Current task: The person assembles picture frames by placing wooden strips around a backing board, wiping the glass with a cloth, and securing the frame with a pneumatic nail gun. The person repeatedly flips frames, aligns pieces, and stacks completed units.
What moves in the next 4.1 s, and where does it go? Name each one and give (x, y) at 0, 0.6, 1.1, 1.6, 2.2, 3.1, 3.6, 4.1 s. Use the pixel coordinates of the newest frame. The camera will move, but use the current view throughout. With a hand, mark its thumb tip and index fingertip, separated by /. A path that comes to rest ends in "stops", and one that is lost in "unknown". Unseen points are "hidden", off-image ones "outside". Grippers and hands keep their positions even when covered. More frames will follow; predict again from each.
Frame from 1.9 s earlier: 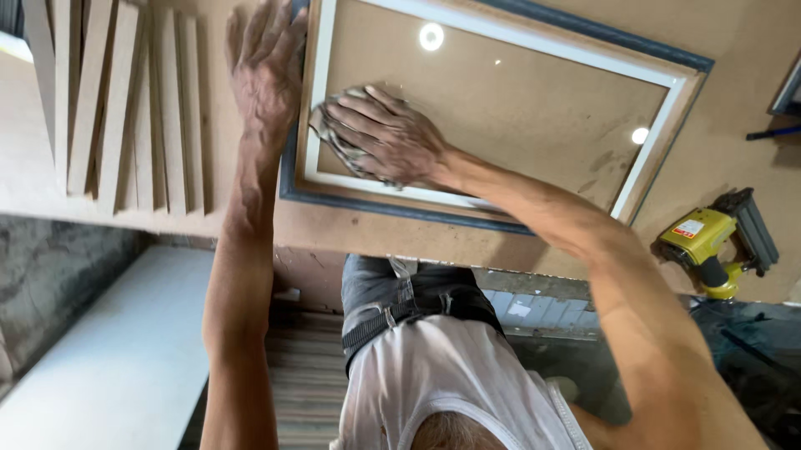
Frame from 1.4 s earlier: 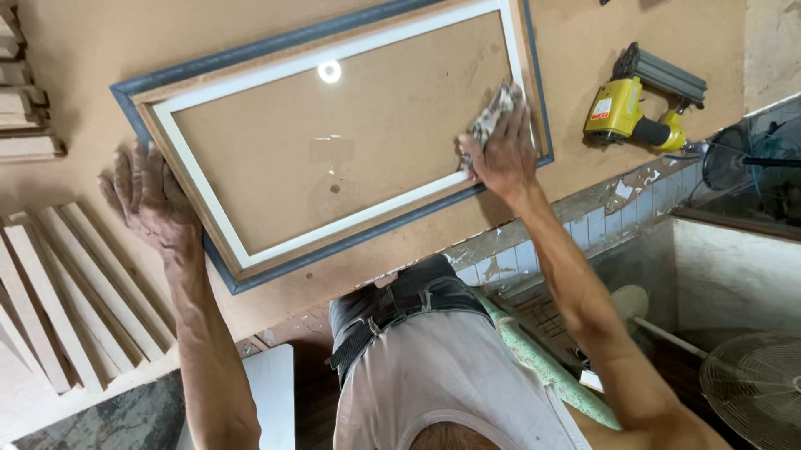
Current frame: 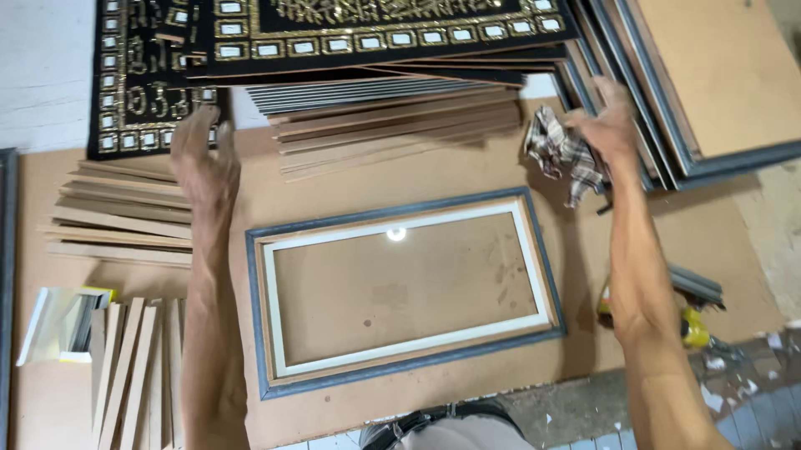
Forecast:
plaid cloth: (561, 153) (534, 174) stops
backing board with black and gold calligraphy front: (382, 22) (424, 33) (385, 154) (384, 246) (389, 291) (400, 272) (395, 271) (396, 281)
left hand: (221, 119)/(214, 110) (206, 7)/(195, 22) (166, 177)/(168, 156) (242, 303)/(235, 282) (267, 352)/(249, 333) (310, 390)/(262, 349) (306, 379)/(267, 346) (297, 382)/(253, 345)
right hand: (570, 112)/(587, 78) (598, 14)/outside (534, 143)/(540, 118) (531, 244)/(534, 219) (534, 295)/(544, 259) (550, 330)/(557, 297) (550, 322)/(558, 292) (563, 331)/(572, 301)

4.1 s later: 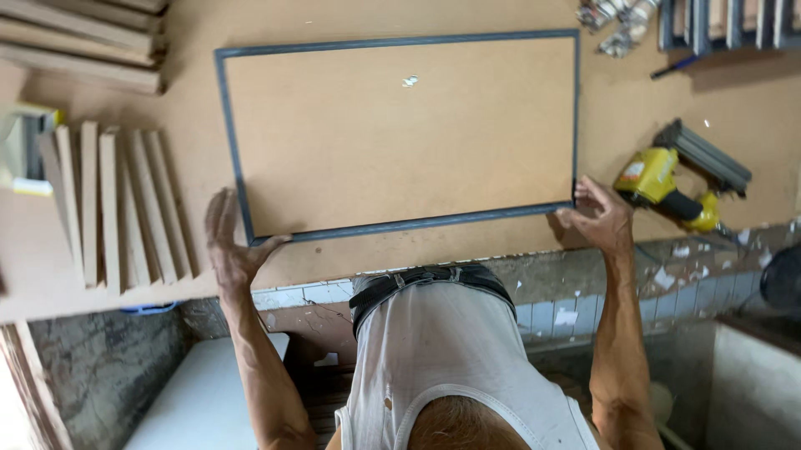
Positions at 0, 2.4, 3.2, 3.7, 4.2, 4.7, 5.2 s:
yellow pneumatic nail gun: (678, 179) (632, 185) (630, 140) (657, 130) (613, 111) (603, 93) (605, 89)
left hand: (291, 232)/(240, 190) (551, 107)/(563, 93) (549, 105)/(574, 90) (523, 88)/(537, 59) (409, 113)/(391, 79) (424, 126)/(394, 94) (426, 130)/(397, 95)
right hand: (570, 207)/(589, 176) (646, 229)/(645, 196) (643, 185)/(641, 138) (655, 186)/(659, 167) (611, 136)/(600, 116) (605, 123)/(597, 105) (610, 123)/(603, 105)

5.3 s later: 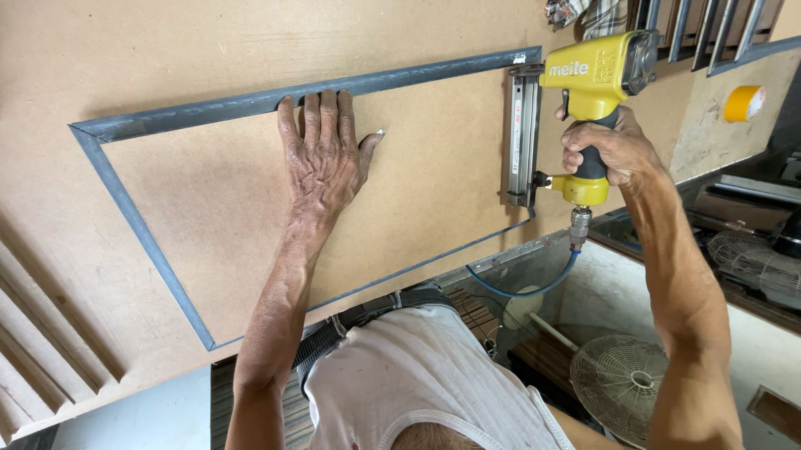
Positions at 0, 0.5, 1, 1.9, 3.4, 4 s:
blue-grey picture frame with glass: (338, 188) (338, 188) (338, 188) (321, 191) (283, 219) (274, 238)
backing board with black and gold calligraphy front: (340, 191) (340, 191) (340, 191) (318, 197) (281, 226) (270, 242)
yellow pneumatic nail gun: (579, 117) (507, 131) (490, 128) (342, 130) (254, 149) (293, 244)
left hand: (380, 137)/(340, 92) (388, 134)/(350, 90) (391, 133)/(354, 88) (258, 146)/(199, 95) (225, 198)/(186, 177) (247, 273)/(218, 262)
right hand: (570, 138)/(563, 115) (504, 167)/(492, 138) (483, 164)/(476, 136) (351, 177)/(332, 140) (290, 206)/(261, 164) (323, 287)/(294, 252)

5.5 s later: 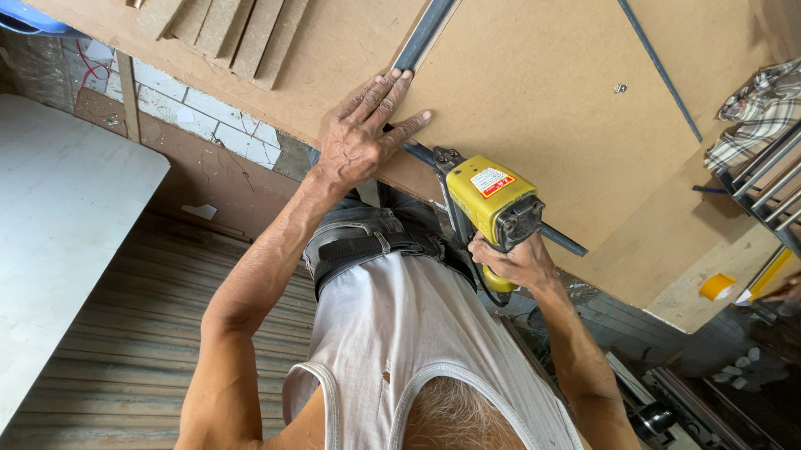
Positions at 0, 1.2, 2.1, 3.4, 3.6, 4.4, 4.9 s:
blue-grey picture frame with glass: (538, 87) (542, 137) (542, 137) (570, 130) (567, 139) outside outside
backing board with black and gold calligraphy front: (538, 87) (542, 137) (542, 137) (571, 129) (569, 137) outside outside
yellow pneumatic nail gun: (488, 212) (548, 269) (593, 304) (657, 263) stops
left hand: (404, 132)/(431, 113) (482, 197)/(512, 179) (521, 221)/(542, 201) (440, 17)/outside outside outside (625, 157)/(642, 119)
right hand: (476, 246)/(480, 239) (509, 290)/(512, 288) (548, 315)/(557, 296) (599, 205)/(614, 198) (607, 193)/(602, 188) (671, 300)/(667, 304) outside

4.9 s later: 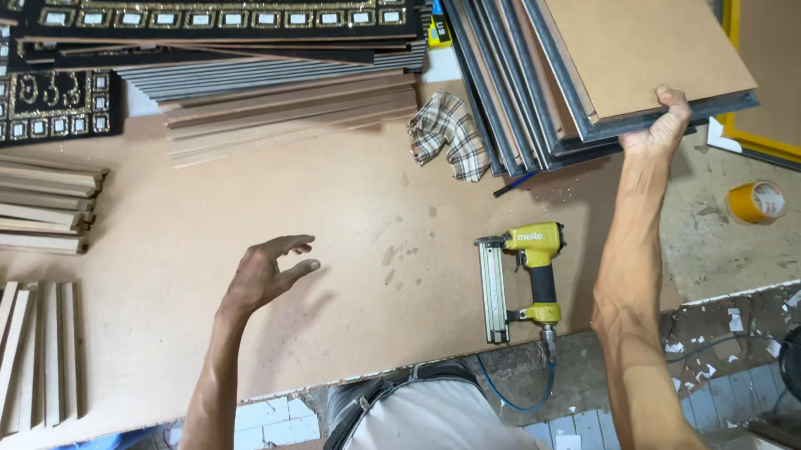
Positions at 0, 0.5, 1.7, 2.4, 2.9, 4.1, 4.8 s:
blue-grey picture frame with glass: (632, 37) (550, 19) hidden hidden hidden hidden hidden
plaid cloth: (448, 135) (448, 135) (448, 135) (448, 135) (448, 135) (433, 166) (267, 237)
backing board with black and gold calligraphy front: (638, 35) (554, 14) hidden hidden hidden hidden hidden
blue-grey picture frame with glass: hidden outside outside (84, 321) (269, 272) (263, 269) (263, 269)
left hand: (319, 264)/(312, 237) (235, 323)/(225, 305) outside outside/(36, 440) (170, 331)/(162, 337) (164, 318)/(148, 325) (177, 298)/(161, 286)
right hand: (665, 86)/(668, 84) (643, 117)/(620, 137) outside (305, 292)/(305, 277) (350, 339)/(332, 356) (437, 151)/(428, 117) (259, 289)/(254, 251)

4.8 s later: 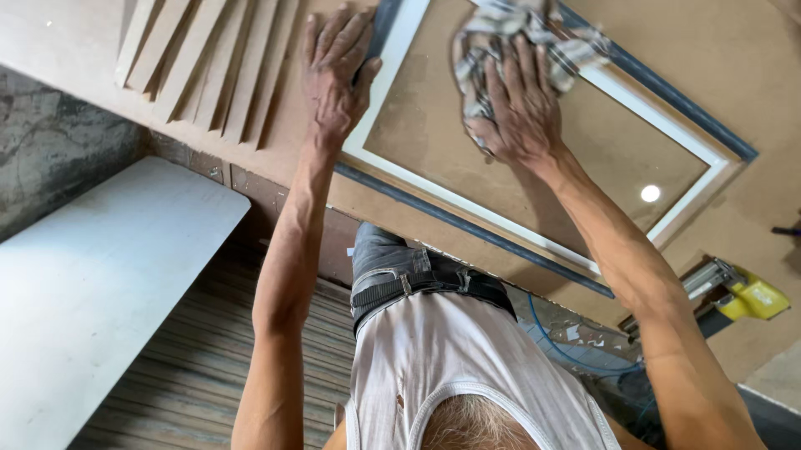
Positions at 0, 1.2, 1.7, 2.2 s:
plaid cloth: (519, 56) (639, 134) (752, 190) (759, 188)
left hand: (379, 57)/(371, 22) (363, 22)/outside unknown
right hand: (473, 126)/(494, 63) (604, 157)/(620, 127) (755, 213)/(763, 193) (688, 326)/(681, 326)

